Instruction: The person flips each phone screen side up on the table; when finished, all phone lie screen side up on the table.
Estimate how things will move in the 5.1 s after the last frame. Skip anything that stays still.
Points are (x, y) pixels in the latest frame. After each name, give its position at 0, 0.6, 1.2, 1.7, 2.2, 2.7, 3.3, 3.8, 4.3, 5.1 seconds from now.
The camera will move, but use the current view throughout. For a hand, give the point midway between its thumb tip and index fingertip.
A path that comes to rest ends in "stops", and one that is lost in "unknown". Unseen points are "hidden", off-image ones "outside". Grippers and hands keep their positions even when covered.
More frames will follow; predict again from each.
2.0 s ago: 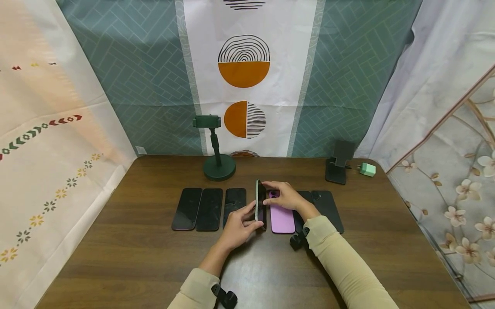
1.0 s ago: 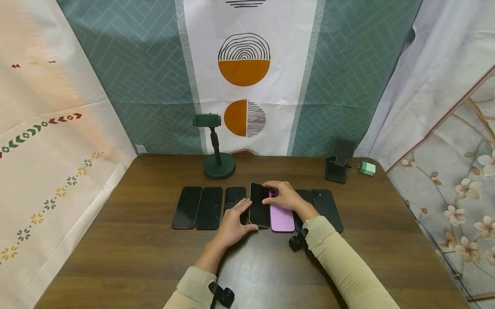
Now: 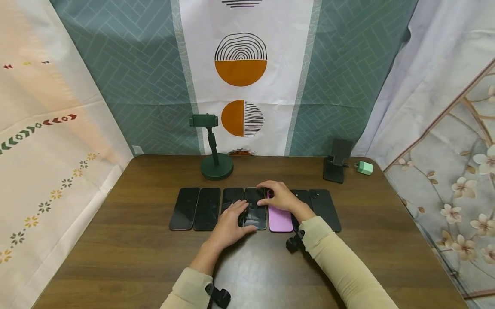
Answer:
pink phone: (279, 211) (279, 211) (279, 211) (278, 211) (279, 210) (280, 210) (278, 209) (280, 207) (282, 205) (280, 201)
left hand: (251, 216) (265, 217) (277, 219) (284, 221) (286, 223) (286, 223) (287, 221) (288, 218) (288, 216) (285, 212)
right hand: (255, 195) (268, 190) (278, 193) (281, 195) (280, 195) (282, 194) (284, 195) (284, 194) (283, 191) (279, 193)

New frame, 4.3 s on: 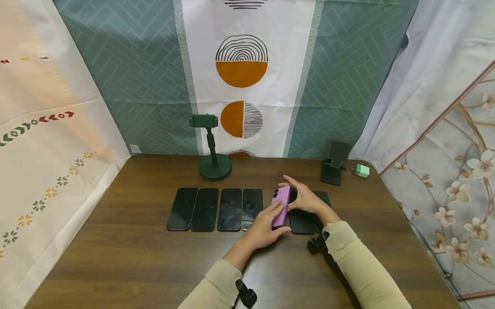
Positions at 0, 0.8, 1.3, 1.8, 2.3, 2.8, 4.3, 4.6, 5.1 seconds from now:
left hand: (286, 217) (283, 213) (281, 214) (278, 214) (273, 216) (272, 219) (291, 221) (297, 222) (303, 224)
right hand: (282, 192) (277, 194) (277, 194) (277, 195) (278, 196) (278, 196) (296, 193) (299, 196) (301, 196)

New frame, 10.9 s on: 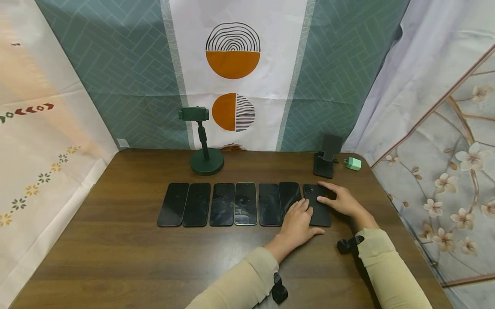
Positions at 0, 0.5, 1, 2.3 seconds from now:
left hand: (317, 220) (316, 219) (317, 215) (312, 209)

